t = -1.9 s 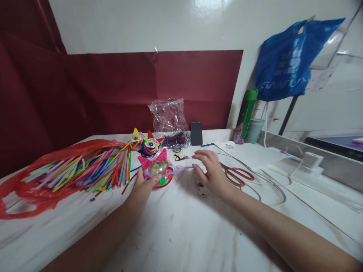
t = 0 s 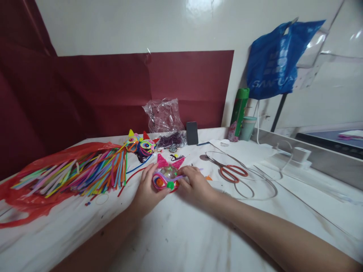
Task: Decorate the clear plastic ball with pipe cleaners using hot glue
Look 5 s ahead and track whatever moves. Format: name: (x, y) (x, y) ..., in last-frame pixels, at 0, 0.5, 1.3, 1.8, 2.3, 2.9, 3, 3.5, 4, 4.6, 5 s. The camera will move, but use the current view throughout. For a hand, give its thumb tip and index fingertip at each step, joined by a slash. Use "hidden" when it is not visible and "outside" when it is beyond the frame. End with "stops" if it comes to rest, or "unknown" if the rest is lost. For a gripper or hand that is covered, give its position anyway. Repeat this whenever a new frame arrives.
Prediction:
clear plastic ball with pink ears: (167, 176) (167, 174) (160, 171) (164, 169) (165, 171) (167, 171) (169, 171) (167, 173) stops
purple pipe cleaner: (177, 178) (184, 172) (178, 165) (182, 162) (182, 166) (182, 161) (181, 151) (186, 155) (183, 168) (182, 164) (183, 163)
white hot glue gun: (193, 170) (193, 170) (194, 178) (198, 187) (202, 183) (200, 186) (199, 186) (200, 181) (192, 178) stops
left hand: (167, 187)/(159, 165) (164, 184)/(161, 166) (155, 172)/(153, 163) (158, 168)/(163, 162) (157, 170)/(165, 167) (166, 167)/(163, 170) (165, 166)/(164, 172) (169, 162)/(164, 170) (168, 160)/(169, 169) (167, 162)/(172, 167) (168, 163)/(173, 166)
right hand: (180, 179)/(178, 179) (193, 159)/(188, 153) (205, 178)/(204, 178) (214, 193)/(203, 190) (209, 194)/(207, 192) (212, 198)/(205, 193) (211, 198)/(206, 194) (204, 192)/(201, 191) (196, 187)/(199, 188) stops

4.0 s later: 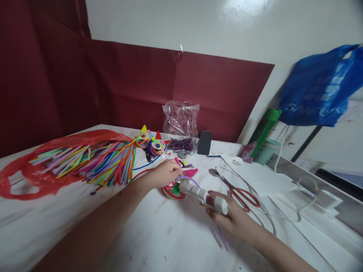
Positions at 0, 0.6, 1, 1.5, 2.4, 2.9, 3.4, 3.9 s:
purple pipe cleaner: (196, 183) (195, 178) (196, 177) (197, 176) (199, 174) (198, 174) (195, 172) (202, 176)
white hot glue gun: (203, 196) (203, 195) (204, 196) (206, 195) (208, 196) (208, 195) (225, 191) (230, 184)
right hand: (209, 209)/(212, 212) (209, 208)/(211, 211) (210, 209)/(213, 214) (211, 208)/(214, 214) (214, 210)/(217, 215) (215, 208)/(217, 213) (226, 201)/(231, 206) (239, 196)/(238, 195)

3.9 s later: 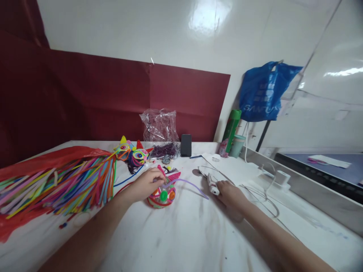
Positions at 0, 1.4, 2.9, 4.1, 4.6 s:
purple pipe cleaner: (184, 181) (163, 188) (198, 188) (162, 186) (162, 186)
left hand: (164, 181)/(166, 185) (160, 185)/(168, 179) (158, 190)/(168, 181) (161, 188)/(167, 181) (162, 191)/(167, 182)
right hand: (221, 192)/(219, 191) (173, 193)/(166, 195) (171, 197)/(169, 198) (173, 191)/(173, 194) (171, 192)/(172, 196)

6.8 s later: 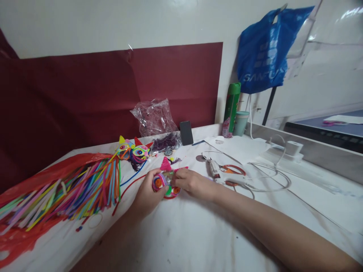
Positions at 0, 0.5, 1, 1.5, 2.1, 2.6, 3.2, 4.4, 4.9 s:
purple pipe cleaner: (162, 178) (205, 179) (160, 181) (206, 178) (202, 176) (196, 171) (193, 172) (192, 170) (191, 169)
left hand: (164, 186)/(161, 171) (166, 186)/(162, 170) (165, 186)/(159, 171) (167, 186)/(160, 171) (169, 190)/(163, 173) (170, 190)/(163, 174) (162, 189)/(165, 175) (155, 176)/(157, 183) (153, 176)/(153, 182)
right hand: (174, 185)/(173, 189) (173, 185)/(173, 189) (173, 181)/(174, 184) (175, 184)/(174, 188) (171, 187)/(169, 186) (172, 191)/(170, 191) (172, 192)/(170, 193) (174, 187)/(169, 188) (174, 187)/(170, 188)

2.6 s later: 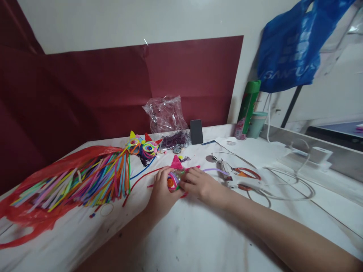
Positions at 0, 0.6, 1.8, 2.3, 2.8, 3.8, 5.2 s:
left hand: (179, 187)/(174, 170) (172, 185)/(175, 171) (165, 172)/(167, 178) (163, 172)/(163, 178) (164, 172)/(163, 173) (174, 183)/(169, 172) (176, 179)/(167, 170)
right hand: (183, 188)/(180, 188) (183, 189)/(180, 190) (185, 184)/(179, 185) (184, 184)/(180, 185) (184, 184)/(179, 185) (184, 180)/(183, 182) (184, 180)/(183, 183)

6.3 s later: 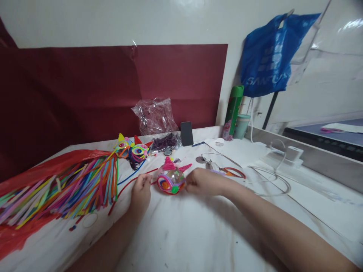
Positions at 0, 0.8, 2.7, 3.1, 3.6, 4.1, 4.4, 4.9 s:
clear plastic ball with pink ears: (171, 180) (169, 180) (163, 181) stops
purple pipe cleaner: (167, 179) (188, 178) (178, 164) (178, 165) (178, 165) (178, 162) stops
left hand: (151, 176)/(150, 176) (162, 200)/(157, 175) (157, 189)/(153, 175) (160, 189)/(154, 175) (161, 191)/(154, 177) (162, 190)/(154, 175) (161, 187)/(154, 174) (160, 186)/(154, 175)
right hand: (188, 186)/(196, 190) (179, 192)/(175, 177) (170, 192)/(172, 177) (167, 192)/(172, 177) (167, 189)/(172, 177) (168, 188)/(172, 177) (167, 188)/(172, 178) (166, 191)/(171, 178)

